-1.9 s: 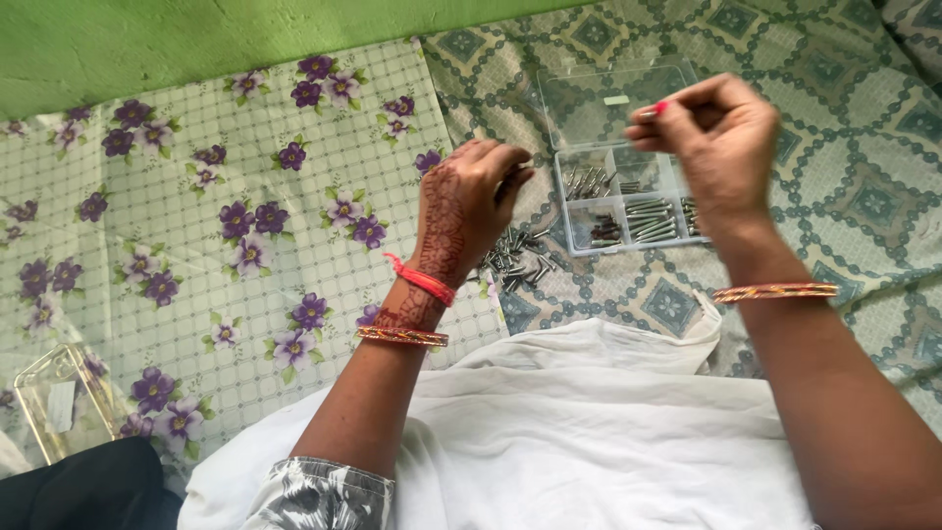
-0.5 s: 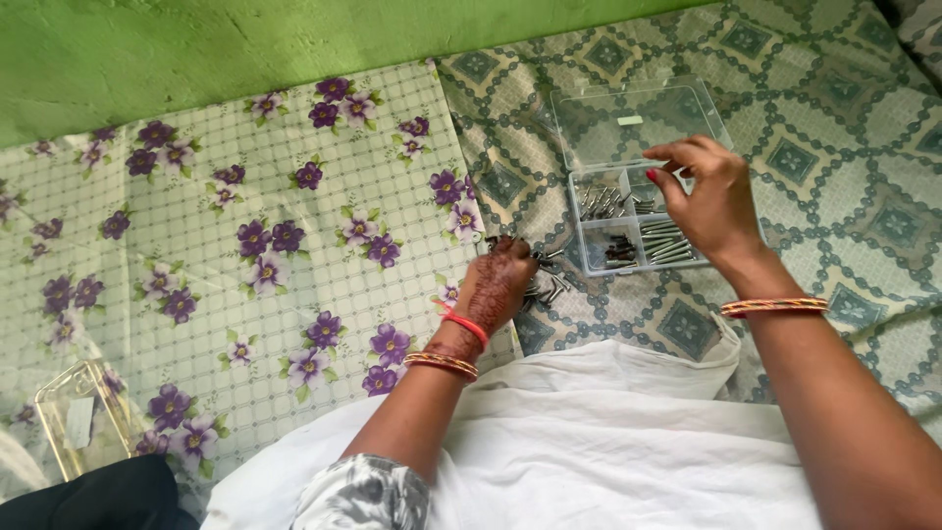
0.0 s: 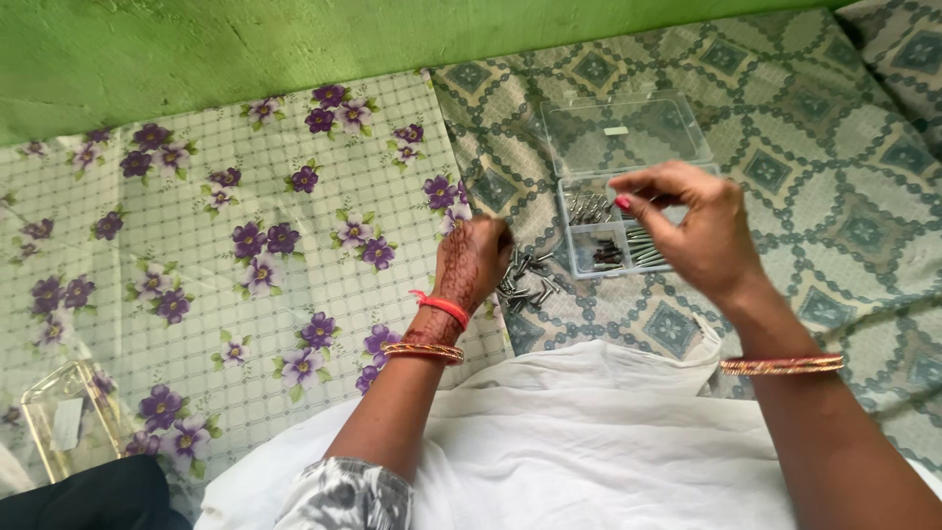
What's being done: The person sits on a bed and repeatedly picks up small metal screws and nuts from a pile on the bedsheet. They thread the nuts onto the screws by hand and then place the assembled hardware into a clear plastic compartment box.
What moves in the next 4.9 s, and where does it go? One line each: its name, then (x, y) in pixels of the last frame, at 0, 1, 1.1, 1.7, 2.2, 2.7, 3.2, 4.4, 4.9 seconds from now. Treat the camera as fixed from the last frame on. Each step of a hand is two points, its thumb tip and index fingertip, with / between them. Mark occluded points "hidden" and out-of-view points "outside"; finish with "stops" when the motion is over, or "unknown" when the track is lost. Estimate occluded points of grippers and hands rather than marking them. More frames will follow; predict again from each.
small metal screw: hidden (574, 184) (567, 184) (565, 191) (562, 197) (561, 198) (562, 196) (565, 199) (566, 186)
left hand: (507, 241)/(506, 240) (562, 192)/(568, 176) (554, 191)/(557, 180) (555, 205)/(551, 194) (553, 199)/(547, 196) (552, 203)/(546, 199) (553, 202)/(553, 195) (562, 202)/(549, 198) (561, 202)/(555, 178)
right hand: (625, 201)/(615, 191) (583, 193)/(570, 194) (587, 189)/(573, 191) (575, 199)/(571, 193) (577, 197)/(573, 192) (580, 195)/(573, 193) (580, 194)/(573, 193) (578, 198)/(572, 191) (592, 186)/(586, 175)

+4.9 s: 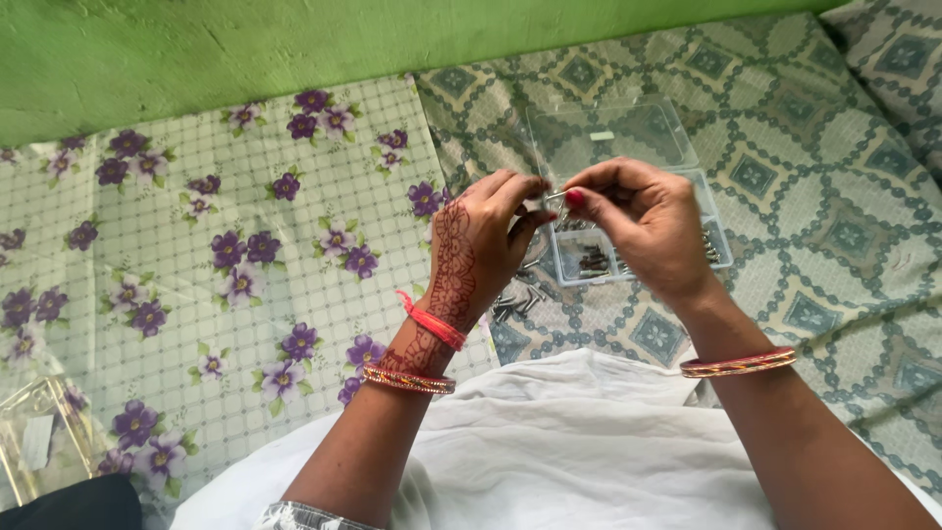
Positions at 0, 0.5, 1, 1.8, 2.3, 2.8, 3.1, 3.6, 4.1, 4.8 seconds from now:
small metal screw: (555, 196) (593, 193) hidden hidden hidden hidden hidden hidden hidden hidden
small metal screw: hidden hidden hidden hidden hidden (501, 227) (542, 209) (574, 198) (570, 194) (565, 191)
left hand: (550, 212)/(544, 188) (530, 210)/(528, 179) (533, 215)/(526, 196) (521, 215)/(518, 200) (500, 226)/(499, 213) (493, 226)/(496, 217) (531, 229)/(536, 208) (554, 199)/(562, 185) (557, 197)/(556, 182) (556, 195)/(549, 184)
right hand: (581, 196)/(574, 186) (596, 188)/(599, 184) (582, 195)/(584, 193) (565, 186)/(566, 181) (511, 269)/(520, 261) (515, 254)/(511, 240) (564, 213)/(555, 201) (590, 209)/(583, 185) (589, 197)/(580, 189) (584, 195)/(576, 187)

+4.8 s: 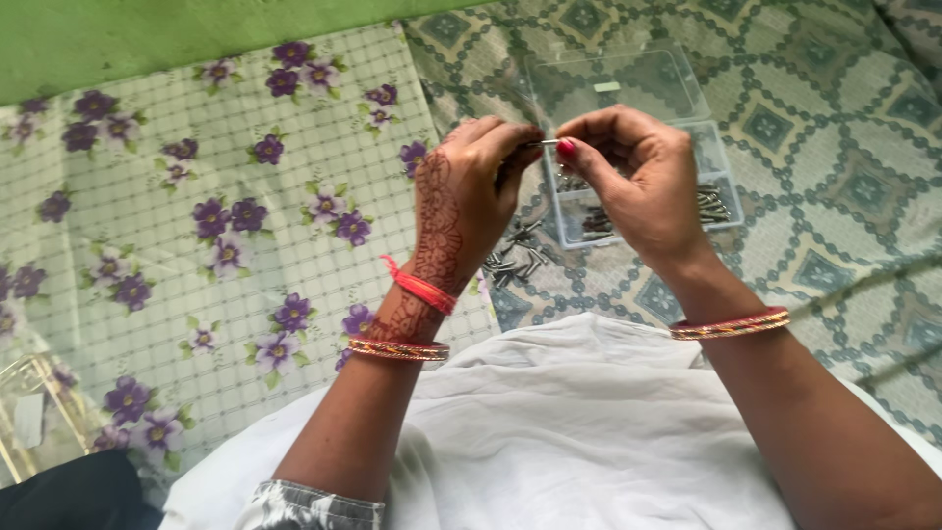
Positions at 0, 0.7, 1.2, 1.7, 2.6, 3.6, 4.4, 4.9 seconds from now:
small metal screw: (549, 141) (540, 148) (547, 145) (546, 137) (557, 139) (553, 140) (551, 139) (602, 121)
left hand: (540, 146)/(532, 134) (531, 149)/(524, 146) (543, 147)/(544, 123) (530, 138)/(537, 109) (546, 141)/(542, 136) (544, 144)/(538, 136) (545, 136)/(533, 129) (544, 147)/(535, 121)
right hand: (569, 146)/(561, 138) (555, 145)/(550, 149) (566, 147)/(561, 136) (566, 142)/(558, 134) (577, 140)/(569, 137) (570, 144)/(567, 133) (570, 145)/(568, 135) (617, 115)/(622, 111)

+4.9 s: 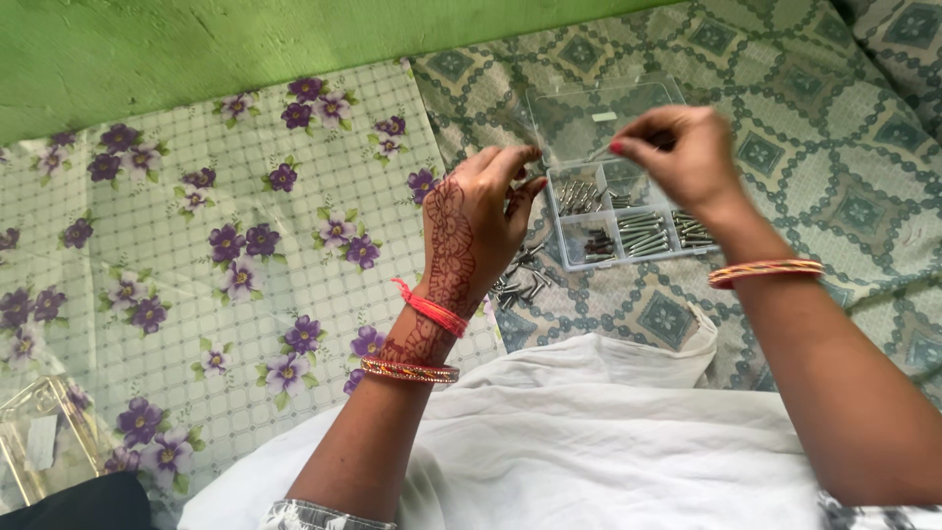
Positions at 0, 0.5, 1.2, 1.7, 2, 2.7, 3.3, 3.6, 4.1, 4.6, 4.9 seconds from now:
small metal screw: (599, 152) (565, 194) hidden hidden hidden hidden hidden hidden hidden hidden hidden
left hand: (545, 179)/(536, 155) (542, 188)/(527, 183) (539, 190)/(527, 184) (531, 191)/(521, 185) (501, 216)/(494, 210) (476, 267)/(483, 248) (467, 280)/(463, 270) (466, 262)/(464, 252) (543, 210)/(549, 204) (557, 197)/(563, 186) (556, 199)/(567, 184)
right hand: (614, 146)/(618, 142) (571, 185)/(572, 181) (567, 193)/(566, 187) (586, 165)/(586, 160) (616, 198)/(611, 186) (570, 256)/(561, 233) (563, 252)/(557, 234) (566, 250)/(558, 233) (563, 236)/(561, 214) (581, 206)/(575, 200) (585, 197)/(576, 196)

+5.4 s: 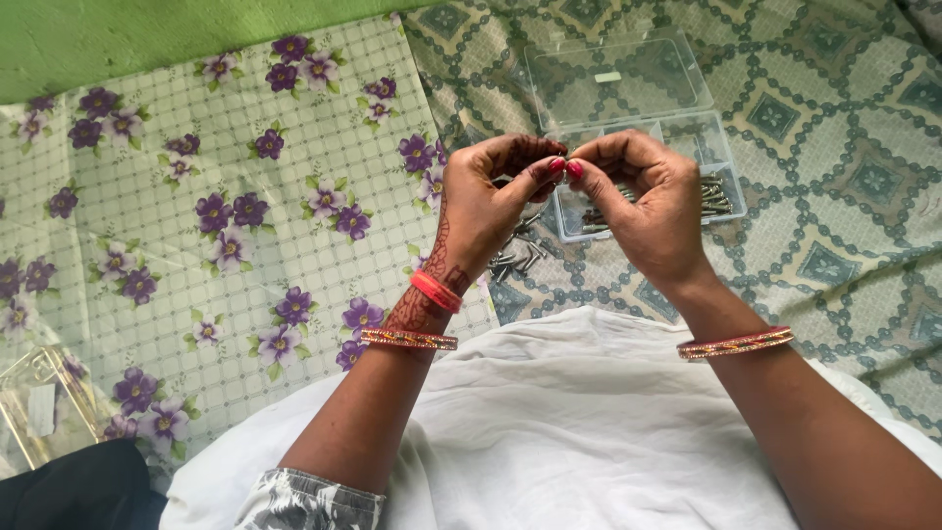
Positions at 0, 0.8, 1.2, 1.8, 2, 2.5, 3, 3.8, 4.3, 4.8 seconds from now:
small metal screw: (565, 158) (574, 155) (573, 162) (567, 157) (569, 156) (577, 158) (575, 154) (579, 153) (700, 137) hidden
left hand: (555, 160)/(560, 150) (553, 164)/(568, 147) (555, 166)/(566, 152) (555, 156)/(558, 148) (557, 164)/(561, 149) (565, 162)/(570, 149) (554, 157)/(569, 142) (570, 168)/(571, 146) (491, 235)/(485, 222) (486, 248)/(484, 228)
right hand: (575, 168)/(576, 158) (590, 158)/(579, 160) (588, 160)/(578, 160) (582, 166)/(579, 154) (583, 166)/(577, 156) (595, 162)/(594, 146) (595, 164)/(588, 152) (598, 154)/(594, 142) (710, 131)/(717, 125) (685, 157)/(688, 150)

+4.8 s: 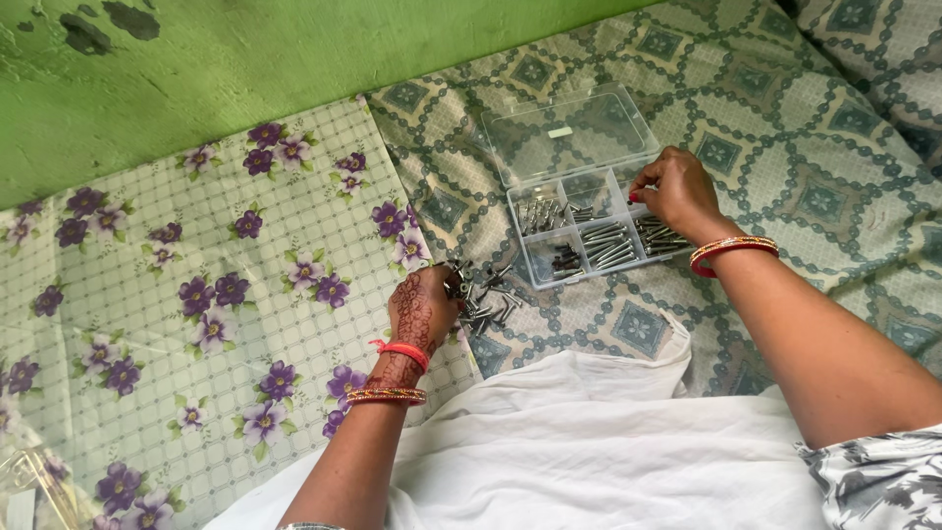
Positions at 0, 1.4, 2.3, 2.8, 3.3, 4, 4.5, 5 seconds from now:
small metal screw: hidden hidden (520, 230) (527, 230) (526, 228) (527, 223) (527, 225) (584, 181)
left hand: (460, 305)/(456, 285) (451, 284)/(448, 282) (516, 238)/(519, 200) (517, 233)/(516, 223) (519, 234)/(519, 219) (523, 232)/(518, 215) (525, 230)/(518, 216) (444, 255)/(436, 254)
right hand: (637, 197)/(639, 190) (532, 265)/(522, 255) (535, 229)/(527, 227) (539, 224)/(532, 227) (538, 226)/(533, 222) (542, 225)/(534, 224) (540, 225)/(534, 220) (597, 181)/(596, 173)

